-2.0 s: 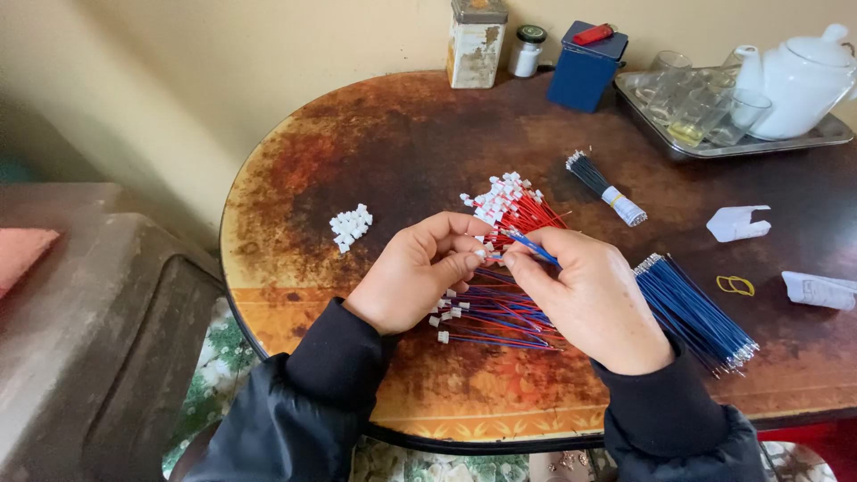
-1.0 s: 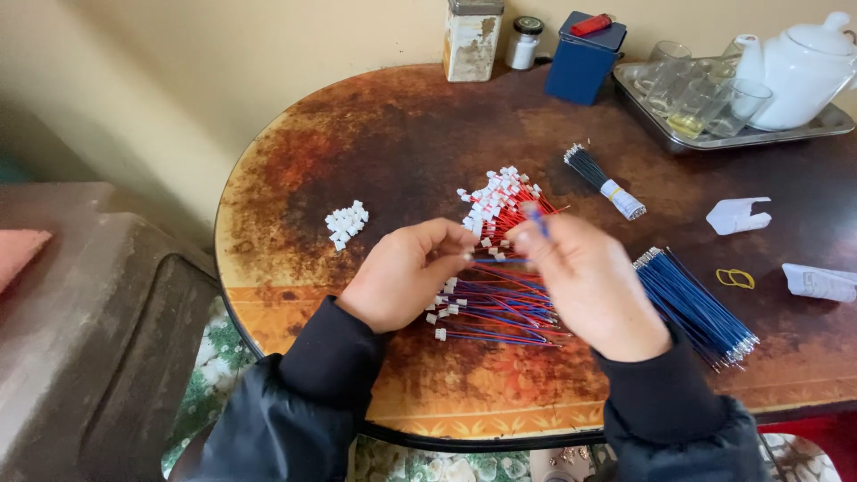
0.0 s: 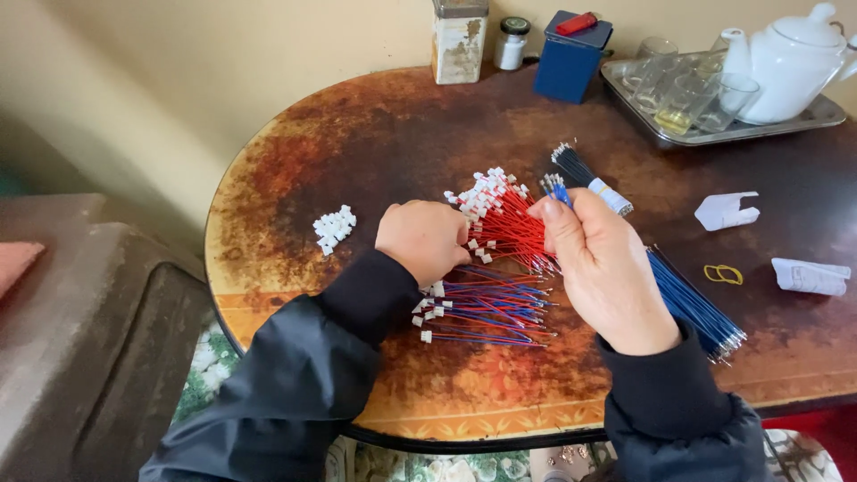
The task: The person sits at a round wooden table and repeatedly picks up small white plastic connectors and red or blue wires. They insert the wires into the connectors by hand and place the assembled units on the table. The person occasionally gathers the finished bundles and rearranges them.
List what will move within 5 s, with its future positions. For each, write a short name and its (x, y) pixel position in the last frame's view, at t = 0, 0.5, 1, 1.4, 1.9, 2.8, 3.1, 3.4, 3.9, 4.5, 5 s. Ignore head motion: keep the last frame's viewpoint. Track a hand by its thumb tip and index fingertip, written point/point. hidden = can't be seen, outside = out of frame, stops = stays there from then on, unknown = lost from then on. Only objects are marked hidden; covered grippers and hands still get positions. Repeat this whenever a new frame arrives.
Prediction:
small bunch of blue wires: (561, 195) (564, 196) (522, 218) (498, 244) (520, 237) (510, 243) (499, 245) (499, 247) (599, 184) (569, 188) (530, 212)
red wire with white connector: hidden (470, 222) (473, 237) (478, 248) (471, 246) (469, 247) (469, 249) (470, 250) (482, 273) hidden hidden
left hand: (466, 256)/(456, 251) (449, 238)/(446, 244) (459, 245)/(460, 238) (468, 249)/(471, 244) (454, 248)/(459, 239) (452, 249)/(452, 234) (458, 248)/(461, 236) (460, 251)/(462, 237) (437, 255)/(442, 237) (467, 234)/(465, 230) (468, 228)/(473, 215)
right hand: (552, 203)/(537, 223) (555, 206)/(538, 224) (513, 232)/(517, 243) (488, 257)/(500, 268) (494, 249)/(497, 256) (489, 255)/(500, 269) (480, 254)/(481, 266) (483, 255)/(484, 270) (582, 194)/(557, 206) (562, 196)/(543, 211) (526, 219)/(518, 226)

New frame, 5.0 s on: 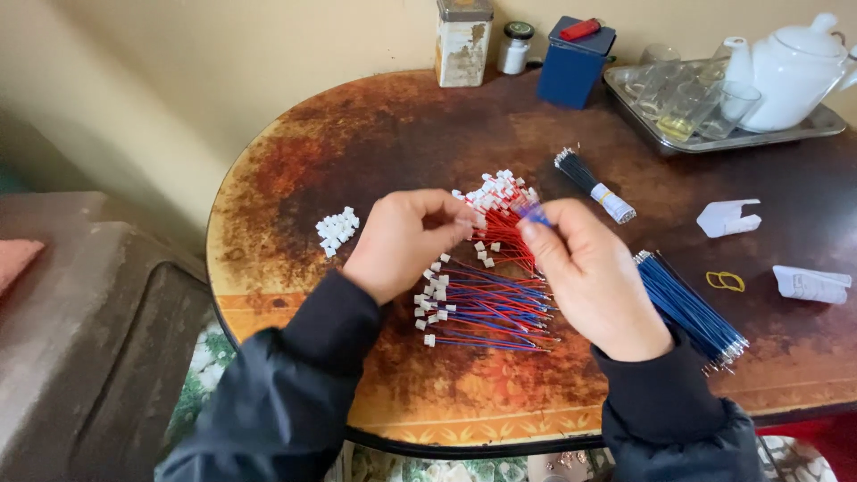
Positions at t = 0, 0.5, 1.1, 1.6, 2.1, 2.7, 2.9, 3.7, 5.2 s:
small bunch of blue wires: (536, 216) (506, 247) (524, 245) (525, 242) (522, 244) (508, 249) (509, 233) (600, 185) (517, 246)
red wire with white connector: (483, 225) (480, 245) (479, 251) (475, 247) (475, 246) (476, 245) (476, 249) hidden hidden
red wire with white connector: hidden hidden hidden hidden hidden hidden hidden (485, 214) (468, 239)
left hand: (472, 231)/(477, 219) (478, 244)/(477, 238) (471, 247)/(477, 250) (463, 239)/(474, 240) (464, 242)/(471, 233) (468, 245)/(474, 235) (466, 246)/(470, 235) (480, 224)/(482, 217) (464, 247)/(468, 232)
right hand: (531, 222)/(523, 229) (497, 254)/(493, 260) (491, 246)/(489, 251) (499, 244)/(497, 250) (497, 249)/(495, 256) (487, 251)/(485, 259) (501, 242)/(494, 256) (591, 195)/(573, 213) (491, 247)/(487, 254)

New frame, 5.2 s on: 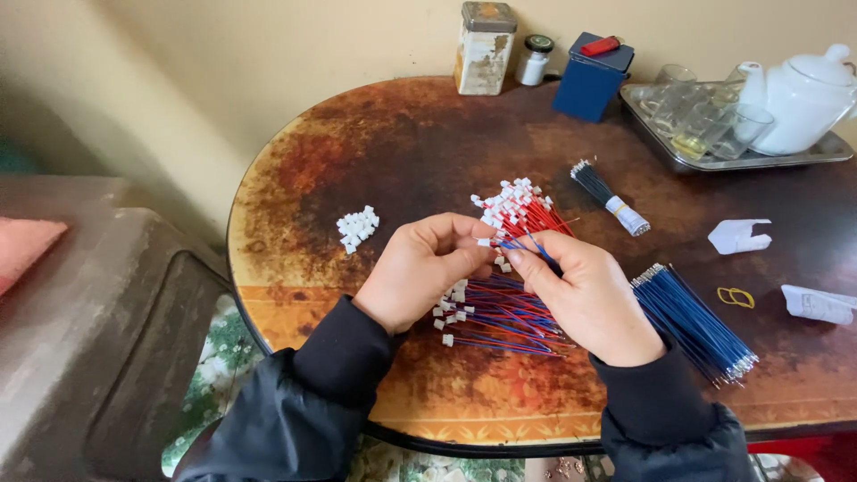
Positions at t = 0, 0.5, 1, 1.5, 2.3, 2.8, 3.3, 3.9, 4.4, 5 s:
small bunch of blue wires: (540, 253) (540, 256) (542, 251) (542, 252) (527, 254) (672, 184) (631, 193) (529, 231) (506, 260) (537, 254)
red wire with white connector: (489, 244) (493, 251) (496, 253) (489, 252) (491, 254) (504, 280) hidden hidden hidden hidden
red wire with white connector: hidden hidden hidden hidden hidden hidden (489, 226) (485, 235) (487, 255) (480, 253)
left hand: (487, 251)/(491, 236) (487, 248)/(489, 245) (491, 247)/(493, 246) (478, 247)/(486, 241) (483, 253)/(490, 249) (452, 254)/(460, 251) (480, 234)/(473, 238) (472, 238)/(481, 227) (484, 251)/(487, 249) (464, 248)/(479, 246)
right hand: (514, 252)/(508, 259) (511, 255)/(501, 253) (510, 250)/(505, 250) (513, 252)/(511, 260) (507, 261)/(503, 261) (657, 196)/(627, 205) (620, 207)/(601, 222) (525, 244)/(523, 257) (496, 262)/(490, 274) (505, 258)/(501, 258)

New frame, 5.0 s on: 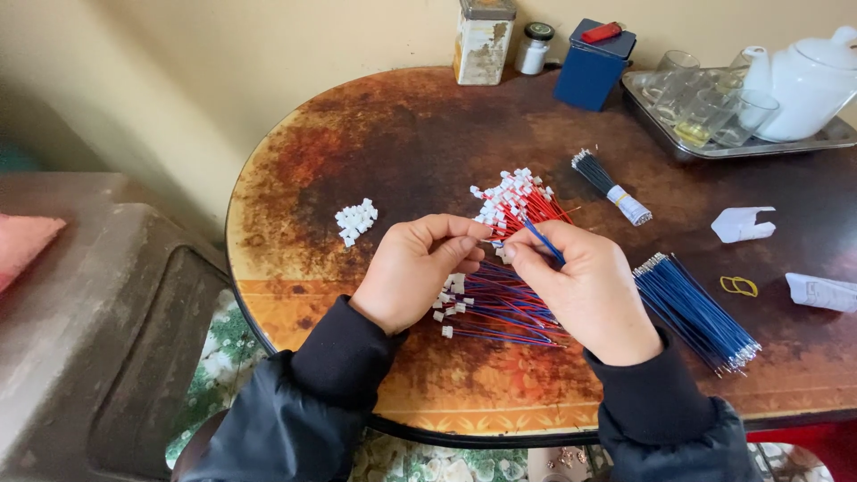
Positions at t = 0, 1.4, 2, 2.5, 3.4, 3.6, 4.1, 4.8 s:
small bunch of blue wires: (545, 242) (532, 249) (627, 192) (625, 180) (525, 233) (515, 249) (537, 248) (538, 245)
red wire with white connector: (486, 242) (485, 249) (495, 268) hidden hidden hidden hidden hidden
red wire with white connector: hidden hidden hidden (489, 218) (493, 236) (493, 244) (491, 249) (478, 242)
left hand: (470, 237)/(485, 235) (485, 255)/(485, 233) (464, 260)/(472, 251) (479, 227)/(480, 212) (480, 241)/(482, 233) (486, 249)/(486, 238) (486, 251)/(486, 248) (476, 243)/(479, 232)
right hand: (512, 247)/(508, 247) (515, 249)/(510, 260) (603, 203)/(580, 205) (626, 195)/(608, 203) (526, 244)/(521, 245) (512, 257)/(507, 262) (508, 257)/(507, 258) (512, 252)/(512, 251)

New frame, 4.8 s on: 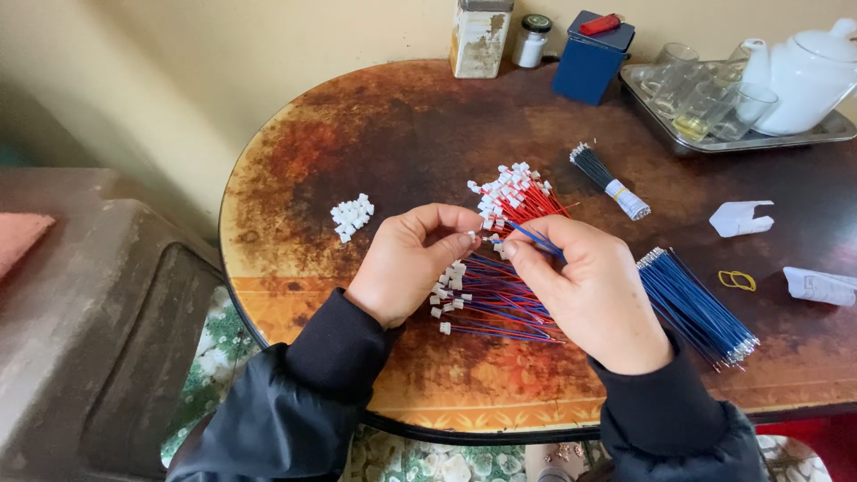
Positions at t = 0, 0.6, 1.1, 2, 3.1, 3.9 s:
small bunch of blue wires: (538, 240) (530, 244) (524, 242) (665, 172) (638, 180) (640, 181)
red wire with white connector: (478, 237) (483, 246) (483, 245) (569, 283) stops
left hand: (475, 238)/(478, 227) (478, 251)/(479, 227) (478, 251)/(480, 228) (459, 235)/(466, 225) (517, 277)/(517, 267) (514, 279)/(521, 273)
right hand: (512, 247)/(512, 246) (509, 250)/(504, 249) (510, 249)/(511, 246) (640, 184)/(606, 192) (619, 191)/(588, 207) (621, 195)/(588, 207)

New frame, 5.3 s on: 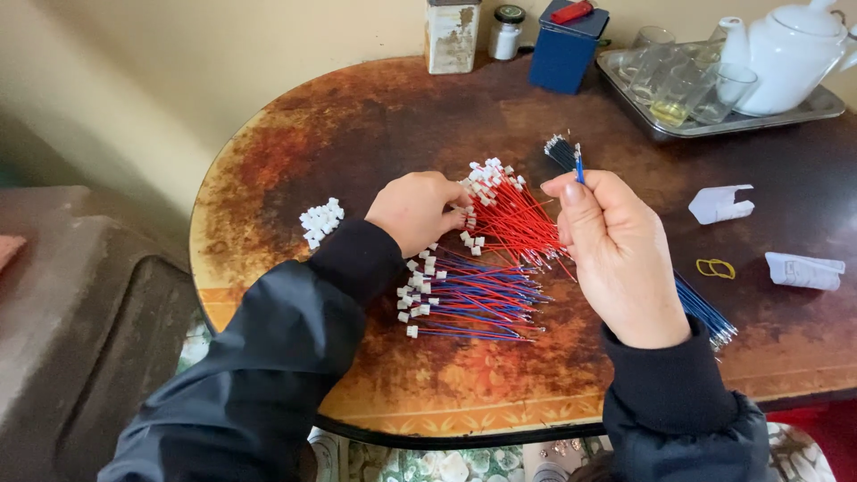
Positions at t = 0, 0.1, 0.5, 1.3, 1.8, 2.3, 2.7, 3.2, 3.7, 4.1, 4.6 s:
small bunch of blue wires: (580, 167) (580, 167) (557, 179) (461, 242) (487, 234) (494, 236) (493, 237) (492, 238) (482, 243) (564, 173) (543, 174)
red wire with white connector: (471, 212) (473, 210) (468, 206) (458, 247) (455, 245) (451, 243) (453, 246) (456, 248) (455, 252) (477, 280) hidden
left hand: (461, 216)/(462, 210) (461, 215)/(461, 213) (456, 204)/(457, 199) (454, 251)/(454, 244) (440, 243)/(450, 238) (440, 240)/(450, 224) (440, 239)/(450, 222) (443, 240)/(449, 226) (443, 241)/(447, 226) (424, 237)/(429, 227) (464, 219)/(462, 213)
right hand: (571, 187)/(547, 193) (571, 186)/(548, 194) (553, 200)/(545, 205) (464, 248)/(466, 270) (469, 236)/(465, 237) (473, 244)/(471, 243) (470, 248)/(471, 247) (472, 245)/(472, 246) (460, 249)/(460, 255) (544, 190)/(522, 195) (546, 195)/(537, 206)

